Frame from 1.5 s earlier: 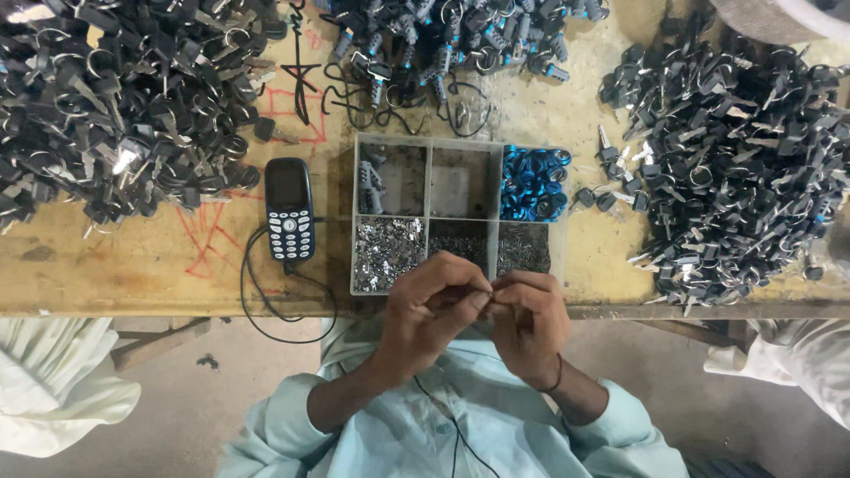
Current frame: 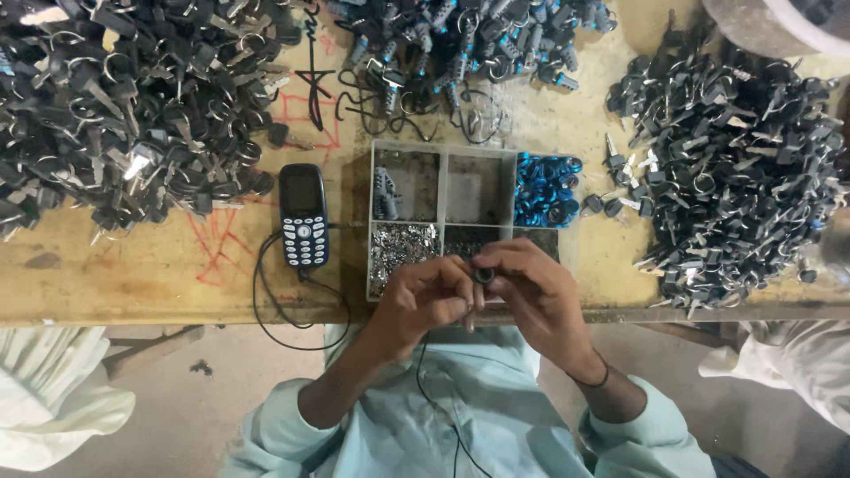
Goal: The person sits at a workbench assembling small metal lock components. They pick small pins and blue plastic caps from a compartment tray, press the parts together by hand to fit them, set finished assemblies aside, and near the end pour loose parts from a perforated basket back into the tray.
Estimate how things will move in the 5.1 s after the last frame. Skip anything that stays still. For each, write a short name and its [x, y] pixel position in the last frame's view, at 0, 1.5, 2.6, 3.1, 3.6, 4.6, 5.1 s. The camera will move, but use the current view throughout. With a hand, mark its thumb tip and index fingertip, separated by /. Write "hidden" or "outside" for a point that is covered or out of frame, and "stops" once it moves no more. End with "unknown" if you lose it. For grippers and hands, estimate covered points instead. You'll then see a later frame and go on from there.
grey lock cylinder: [485, 276] [487, 304] [489, 287] [491, 294] [499, 292] [499, 301] [505, 299]
left hand: [466, 301]/[466, 299] [477, 307]/[468, 305] [482, 300]/[480, 281] [481, 303]/[480, 288] [486, 290]/[481, 290] [500, 312]/[499, 285] [485, 307]/[500, 290]
right hand: [494, 283]/[483, 261] [499, 306]/[503, 292] [547, 228]/[547, 202] [504, 305]/[501, 281] [508, 296]/[507, 272] [496, 314]/[501, 275] [569, 234]/[571, 234]

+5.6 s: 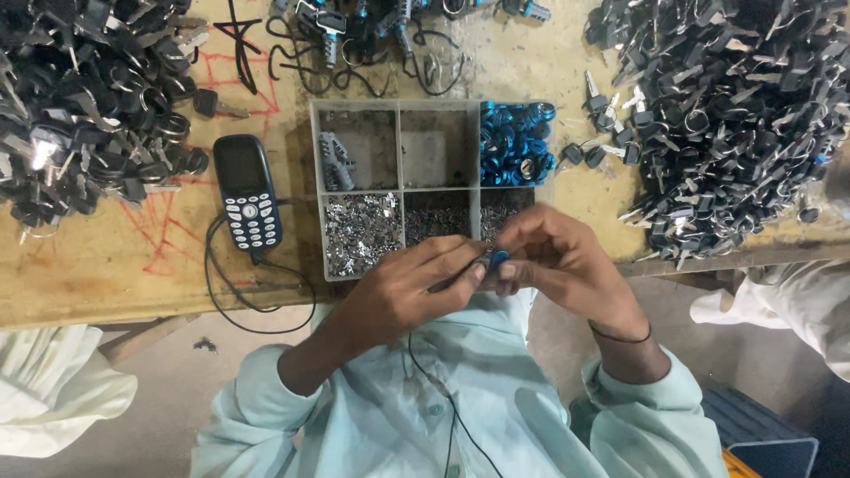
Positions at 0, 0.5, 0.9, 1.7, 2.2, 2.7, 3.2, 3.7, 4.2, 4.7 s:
grey lock cylinder: [483, 263] [469, 277] hidden hidden hidden [478, 281] [576, 163] stops
pair of black-headed keys on a ring: [583, 155] [583, 155] [583, 155] hidden hidden [499, 283] [540, 242] [579, 203] stops
blue lock cap: [498, 259] [475, 276] [481, 282] hidden hidden [481, 280] [528, 229] [574, 178] stops
left hand: [464, 291]/[468, 277] [462, 298]/[465, 285] [459, 292]/[470, 273] [461, 285]/[472, 261] [514, 281]/[522, 234] [464, 297]/[473, 267] [375, 249]/[368, 238] [372, 257]/[364, 249] [390, 263]/[391, 250] [446, 256]/[446, 245]
right hand: [509, 267]/[505, 248] [488, 283]/[490, 249] [473, 286]/[482, 259] [517, 275]/[508, 251] [573, 231]/[584, 186] [508, 296]/[494, 239] [573, 215]/[589, 163] [441, 234]/[441, 220] [469, 241]/[467, 234] [472, 245]/[469, 249]

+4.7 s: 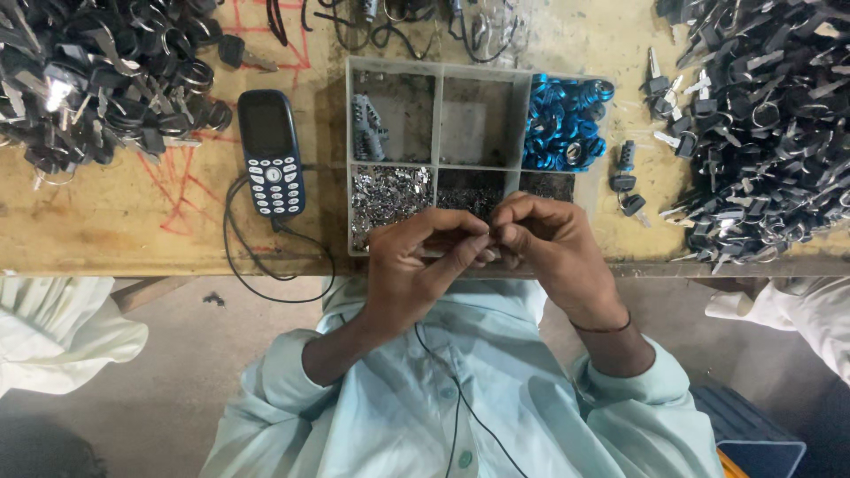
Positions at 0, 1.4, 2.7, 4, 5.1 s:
left hand: [476, 239]/[478, 226] [474, 274]/[484, 259] [433, 234]/[435, 226] [487, 235]/[493, 219] [498, 260]/[498, 252]
right hand: [504, 229]/[500, 233] [502, 270]/[500, 268] [483, 255]/[468, 237] [572, 208]/[578, 193] [588, 242]/[569, 242]

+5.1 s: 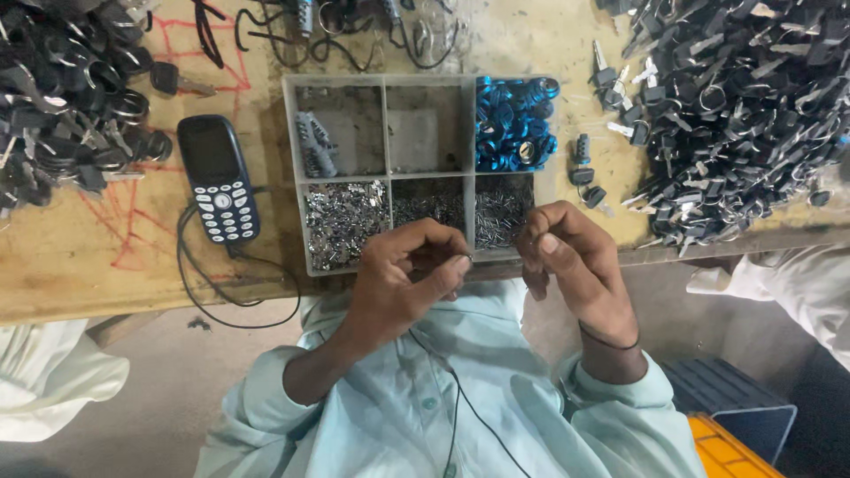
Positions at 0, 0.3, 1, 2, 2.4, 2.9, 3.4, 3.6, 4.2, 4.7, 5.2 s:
grey lock cylinder: hidden hidden hidden [468, 229] [454, 245] [451, 258] [445, 268] [458, 273] [457, 259] [457, 257] [471, 252]
blue lock cap: hidden hidden hidden hidden hidden hidden hidden hidden hidden [527, 99] [482, 253]
left hand: [463, 264]/[464, 255] [474, 258]/[475, 249] [466, 277]/[468, 268] [444, 263]/[444, 260] [448, 265]/[439, 265] [447, 270]/[435, 268] [443, 274]/[443, 255] [447, 277]/[452, 263] [454, 265]/[452, 254] [451, 266]/[451, 254] [437, 288]/[467, 263]
right hand: [550, 237]/[533, 239] [524, 244]/[527, 241] [483, 262]/[502, 256] [467, 247]/[472, 204] [476, 250]/[453, 223] [491, 270]/[468, 251] [505, 185]/[505, 176] [516, 145]/[533, 140] [515, 137]/[525, 119] [523, 101]/[526, 92] [492, 265]/[476, 241]

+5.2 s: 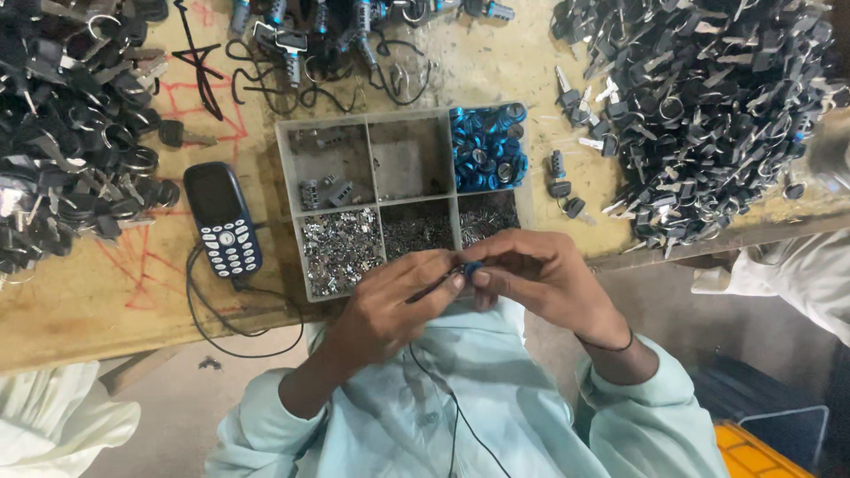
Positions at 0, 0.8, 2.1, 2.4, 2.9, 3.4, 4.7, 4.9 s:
grey lock cylinder: [558, 163] [558, 163] [434, 231] [485, 258] [473, 50] stops
pair of black-headed keys on a ring: [567, 198] [567, 198] [447, 274] [478, 290] hidden hidden [445, 43] [445, 43]
blue lock cap: [559, 174] [559, 174] [444, 240] hidden hidden hidden hidden hidden
grey lock cylinder: [460, 270] hidden [449, 291] [472, 300] hidden hidden hidden hidden
blue lock cap: [471, 270] [466, 286] hidden hidden hidden hidden hidden hidden
left hand: [431, 306]/[456, 280] [460, 303]/[467, 270] [443, 292]/[444, 272] [419, 316]/[419, 312] [354, 270]/[341, 263] [380, 272]/[387, 255] [428, 294]/[426, 281] [431, 288]/[428, 278]
right hand: [481, 280]/[464, 259] [458, 293]/[457, 262] [432, 314]/[459, 260] [478, 277]/[480, 204] [448, 266]/[435, 246] [438, 259]/[432, 259] [443, 277]/[436, 240] [491, 241]/[497, 231]

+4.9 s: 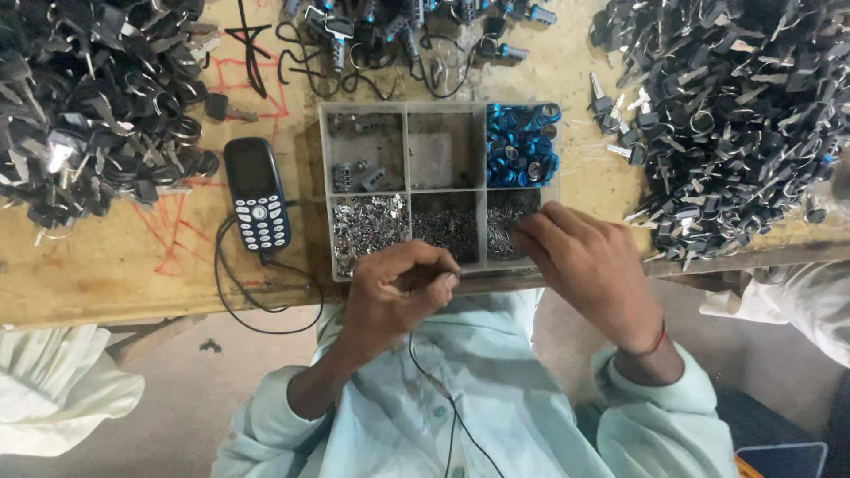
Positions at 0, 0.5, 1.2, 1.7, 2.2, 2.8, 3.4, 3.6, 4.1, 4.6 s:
grey lock cylinder: hidden hidden hidden hidden [341, 179] [367, 171] [462, 272] [474, 275] stops
left hand: [451, 281]/[449, 272] [463, 272]/[462, 262] [472, 277]/[478, 266] [519, 271]/[524, 263] [505, 271]/[511, 260] [430, 300]/[437, 292] [457, 283]/[456, 275] [462, 288]/[456, 287] [462, 299]/[449, 297] [465, 291]/[454, 288]
right hand: [514, 241]/[520, 231] [517, 250]/[517, 245] [496, 279]/[499, 274] [536, 270]/[535, 258] [525, 264]/[521, 255] [391, 191]/[385, 169] [498, 280]/[464, 269] [494, 275]/[466, 256] [502, 301]/[470, 270] [506, 304]/[478, 275]

